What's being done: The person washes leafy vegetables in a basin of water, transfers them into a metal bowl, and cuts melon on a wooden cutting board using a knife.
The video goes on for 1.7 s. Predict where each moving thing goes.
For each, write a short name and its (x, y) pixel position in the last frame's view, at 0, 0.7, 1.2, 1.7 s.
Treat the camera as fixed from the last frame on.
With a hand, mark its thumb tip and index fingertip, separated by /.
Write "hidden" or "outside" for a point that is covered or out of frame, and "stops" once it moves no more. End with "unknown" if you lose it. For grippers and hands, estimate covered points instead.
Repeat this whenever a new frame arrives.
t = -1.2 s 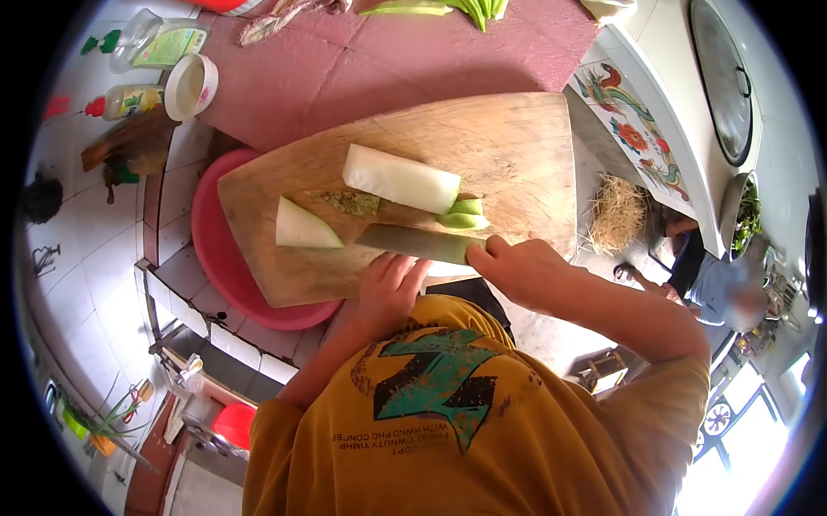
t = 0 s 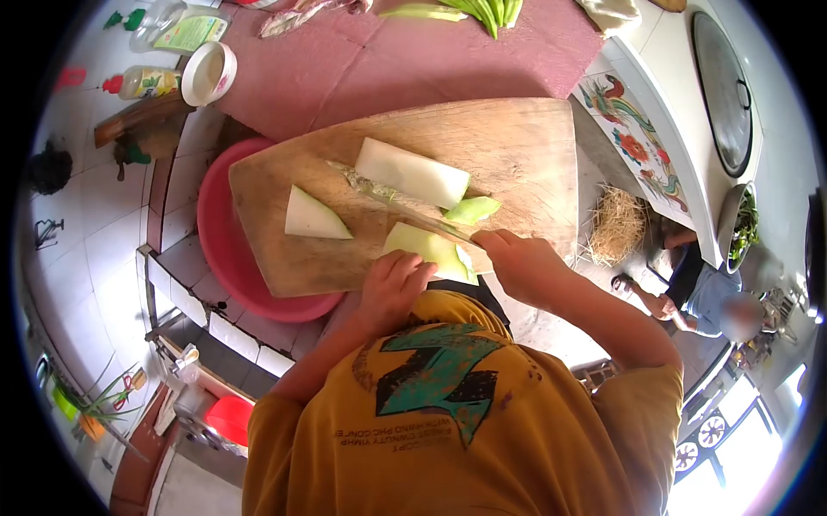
kitchen knife: (433, 221) (466, 254) (467, 271) (465, 265)
left hand: (422, 282)/(431, 265) (429, 276)/(430, 251) (433, 275)/(441, 257) (436, 271)/(440, 257)
right hand: (501, 262)/(479, 240) (524, 301)/(514, 279) (536, 310)/(519, 287) (530, 306)/(523, 285)

